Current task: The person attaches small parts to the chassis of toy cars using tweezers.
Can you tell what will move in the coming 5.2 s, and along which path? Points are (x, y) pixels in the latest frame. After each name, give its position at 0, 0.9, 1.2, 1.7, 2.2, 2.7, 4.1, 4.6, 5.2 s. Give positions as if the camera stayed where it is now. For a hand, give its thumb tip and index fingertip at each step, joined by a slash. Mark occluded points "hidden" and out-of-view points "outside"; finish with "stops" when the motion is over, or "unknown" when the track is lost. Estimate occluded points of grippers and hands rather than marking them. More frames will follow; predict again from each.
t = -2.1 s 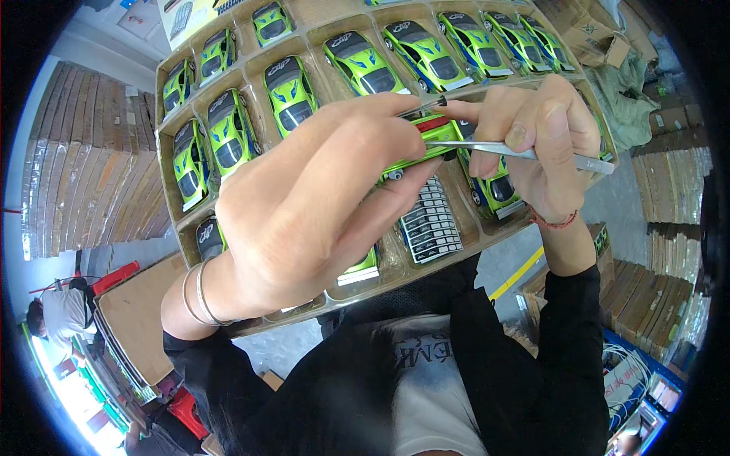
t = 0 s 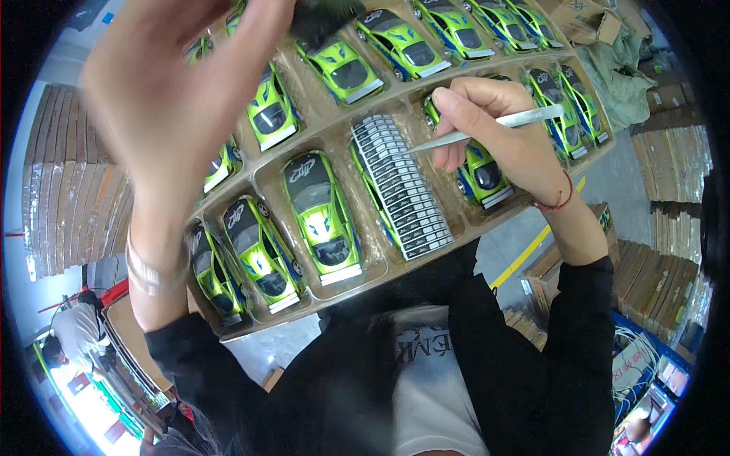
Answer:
metal tweezers: (488, 128) (482, 148) (498, 157) (500, 158) (496, 161) (504, 158) (513, 106) (501, 107) (471, 141)
green toy car: (319, 17) (341, 118) (377, 157) (380, 160) (379, 161) (406, 138) hidden outside outside
green toy car: hidden hidden hidden hidden hidden hidden outside outside (334, 101)
left hand: outside (334, 157)/(310, 61) (366, 192)/(353, 107) (368, 190)/(361, 110) (368, 188)/(361, 111) (363, 194)/(352, 159) outside outside (334, 123)/(315, 31)
right hand: (442, 101)/(444, 138) (462, 113)/(458, 142) (584, 115)/(530, 135) (567, 111)/(511, 135) (563, 110)/(509, 141) (562, 112)/(511, 138) (480, 68)/(468, 103) (469, 73)/(462, 111) (420, 117)/(435, 150)

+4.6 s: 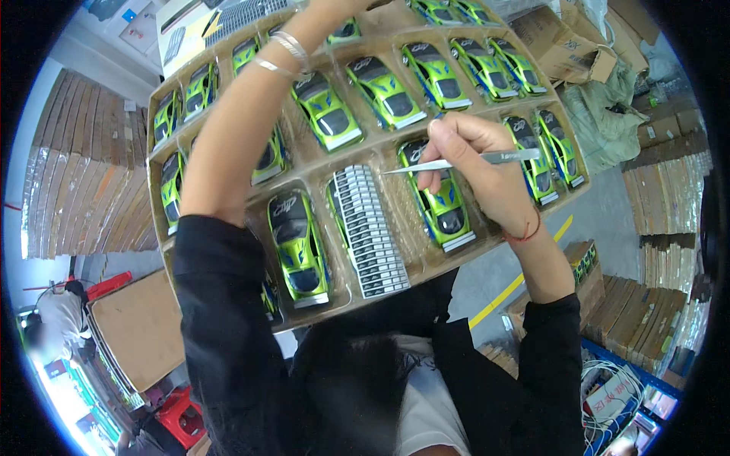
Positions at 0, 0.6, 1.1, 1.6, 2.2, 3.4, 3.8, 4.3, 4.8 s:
metal tweezers: (462, 162) (433, 191) (429, 197) (434, 195) (438, 205) (446, 225) stops
green toy car: (370, 49) (313, 159) (321, 173) (326, 181) (337, 188) (358, 224) (360, 222) (355, 223) (351, 215)
left hand: outside (314, 175)/(302, 103) (320, 193)/(309, 127) (320, 201)/(308, 141) (329, 206)/(313, 144) (344, 245)/(350, 193) (349, 244)/(338, 215) (352, 246)/(330, 223) (336, 244)/(333, 232)
right hand: (434, 132)/(428, 164) (390, 169)/(403, 197) (392, 173)/(403, 200) (396, 168)/(406, 199) (405, 182)/(409, 202) (483, 198)/(463, 211) (486, 191)/(462, 208) (483, 190)/(462, 206) (480, 187)/(460, 204)

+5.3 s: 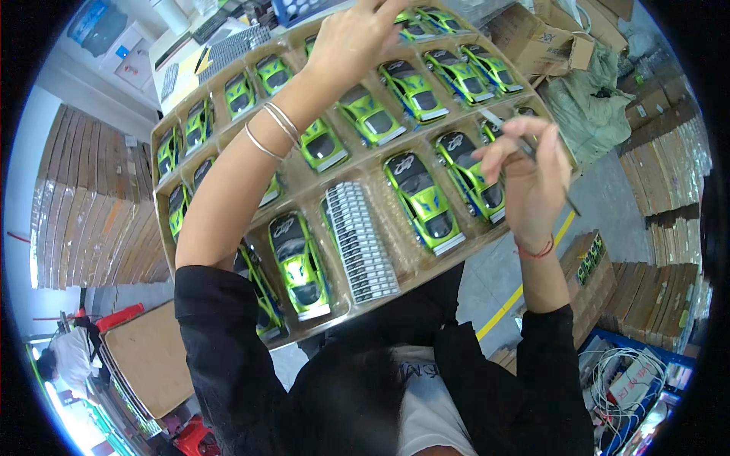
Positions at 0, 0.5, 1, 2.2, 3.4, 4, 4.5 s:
metal tweezers: (532, 157) (506, 179) (492, 201) (425, 204) (438, 223) stops
green toy car: (413, 25) (418, 28) hidden (336, 210) (352, 223) (350, 223) (368, 211)
left hand: (396, 35)/(398, 14) (419, 33)/(422, 26) outside (325, 222)/(325, 174) (344, 246)/(341, 196) (343, 245)/(339, 197) (339, 245)/(328, 226)
right hand: (552, 132)/(505, 126) (502, 158)/(467, 165) (452, 200)/(429, 199) (387, 195)/(381, 218) (473, 183)/(430, 217) (461, 183)/(424, 216) (459, 179)/(420, 216)

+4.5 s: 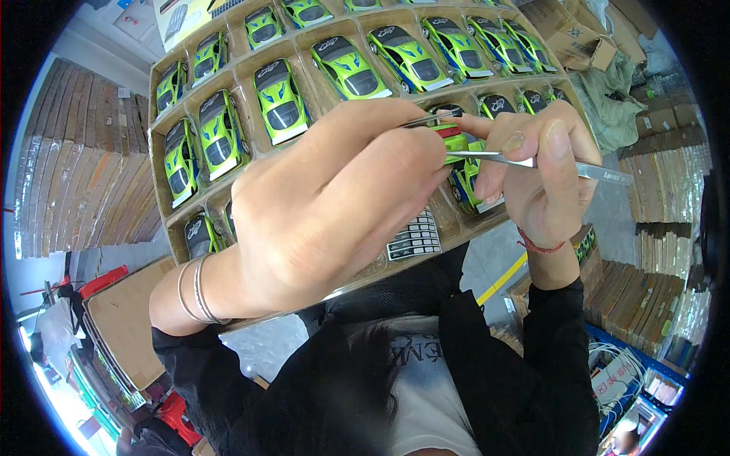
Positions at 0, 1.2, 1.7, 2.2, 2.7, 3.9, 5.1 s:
metal tweezers: (538, 164) (550, 181) (526, 174) (551, 164) (495, 168) (540, 182) (537, 175)
green toy car: (449, 144) hidden hidden outside stops
green toy car: outside outside outside outside (363, 133) (408, 163) (416, 176)
left hand: (404, 183)/(415, 150) outside outside outside (363, 140)/(387, 70) (393, 186)/(409, 109) (408, 207)/(421, 137)
right hand: (568, 123)/(519, 155) (517, 160)/(509, 161) (510, 155)/(503, 162) (524, 142)/(508, 157) (467, 145)/(458, 175) (595, 142)/(553, 172) (582, 114)/(533, 161)

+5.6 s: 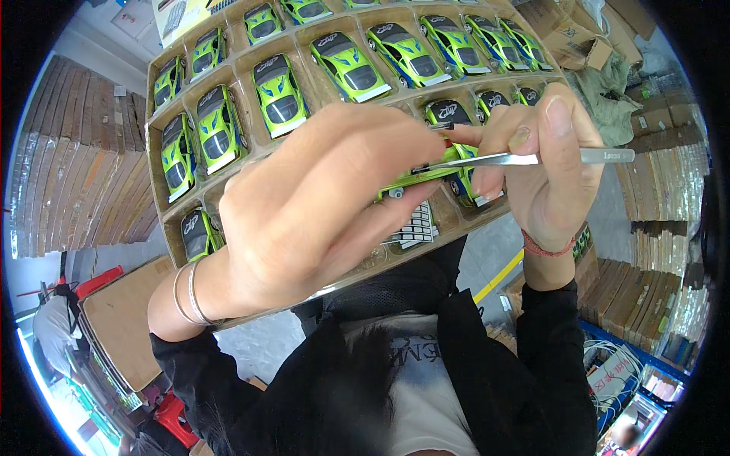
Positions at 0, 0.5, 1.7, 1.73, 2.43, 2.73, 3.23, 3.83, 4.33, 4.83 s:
metal tweezers: (530, 158) (581, 110) (550, 171) (548, 172) (508, 196) (485, 169) (480, 179) (541, 195) (539, 191) (538, 189)
green toy car: (424, 169) (437, 94) outside stops
green toy car: (524, 44) (524, 44) (549, 63) (550, 62) (390, 49) (372, 123) (392, 137) (417, 178) (423, 185) (423, 185)
left hand: (406, 195)/(423, 136) (433, 115)/(450, 57) (543, 66)/(555, 61) (546, 67)/(557, 60) outside (362, 135)/(373, 69) (375, 154)/(384, 90) (399, 211)/(412, 118) (412, 209)/(431, 136) (412, 209)/(431, 137)
right hand: (574, 98)/(529, 145) (623, 107)/(579, 110) (529, 162)/(528, 149) (530, 161)/(529, 149) (487, 178)/(473, 193) (452, 142)/(442, 176) (454, 146)/(442, 180) (609, 145)/(567, 184) (599, 139)/(548, 180) (594, 140)/(543, 176)

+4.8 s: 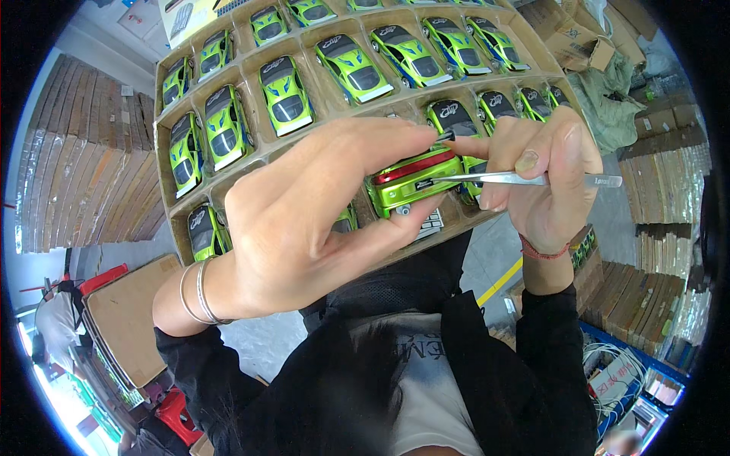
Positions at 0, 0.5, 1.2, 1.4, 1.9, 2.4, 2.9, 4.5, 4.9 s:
metal tweezers: (528, 179) (527, 176) (555, 153) (588, 179) (565, 200) (555, 199) (507, 183) (546, 210) (548, 207)
green toy car: (415, 177) (423, 163) (428, 152) (548, 39) (547, 63) (532, 52) stops
green toy car: (493, 44) (493, 44) (493, 44) (493, 44) (493, 44) (467, 50) (402, 69) (431, 199) (432, 198)
left hand: (406, 201)/(420, 130) (403, 204)/(403, 179) (405, 193)/(408, 163) (539, 64)/(558, 18) (554, 63)/(562, 52) (540, 37)/(547, 25) (384, 45)/outside (414, 227)/(433, 160) (413, 227)/(433, 157)
right hand: (582, 128)/(533, 166) (581, 119)/(530, 163) (594, 111)/(558, 143) (620, 153)/(595, 170) (578, 178)/(555, 190) (568, 168)/(541, 188) (479, 153)/(472, 189) (610, 164)/(559, 194) (607, 157)/(557, 193)

